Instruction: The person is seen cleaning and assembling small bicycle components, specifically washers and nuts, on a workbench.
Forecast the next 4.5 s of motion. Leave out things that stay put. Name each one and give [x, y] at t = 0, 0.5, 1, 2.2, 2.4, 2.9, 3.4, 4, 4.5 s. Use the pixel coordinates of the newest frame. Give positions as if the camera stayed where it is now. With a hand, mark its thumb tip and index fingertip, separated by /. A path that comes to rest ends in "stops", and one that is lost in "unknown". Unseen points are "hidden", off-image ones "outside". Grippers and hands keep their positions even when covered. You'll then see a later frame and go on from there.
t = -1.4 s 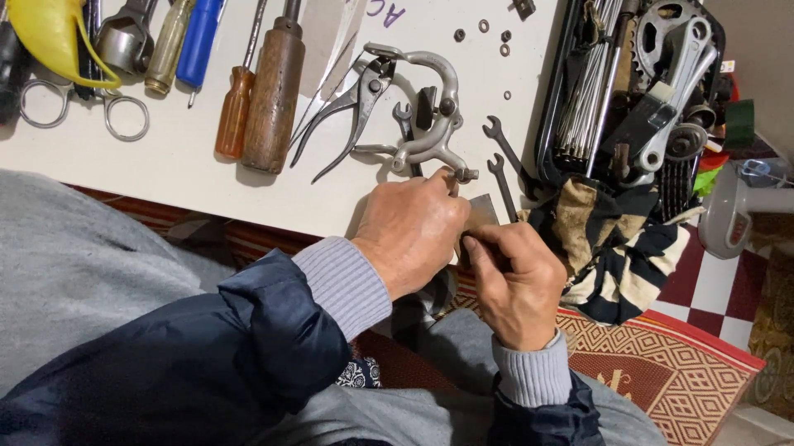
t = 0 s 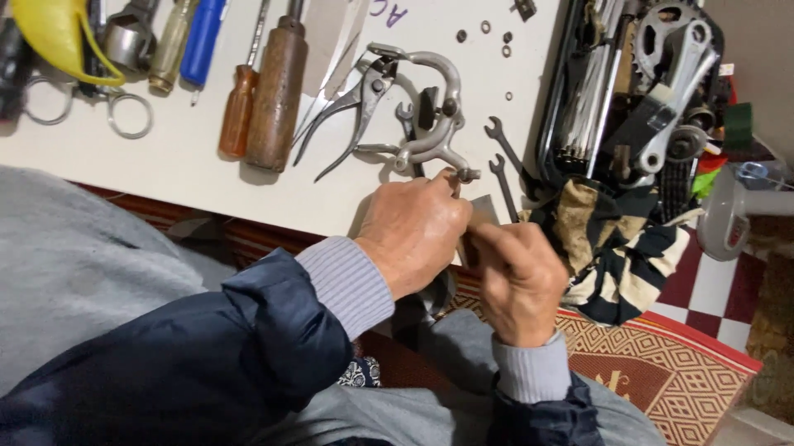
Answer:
right hand: [483, 236]/[473, 235] [474, 235]/[472, 232] [471, 240]/[468, 237] [477, 232]/[479, 231] [484, 232]/[486, 228] [481, 236]/[483, 226] [479, 231]/[481, 227] [468, 238]/[469, 237] [471, 237]/[472, 233]

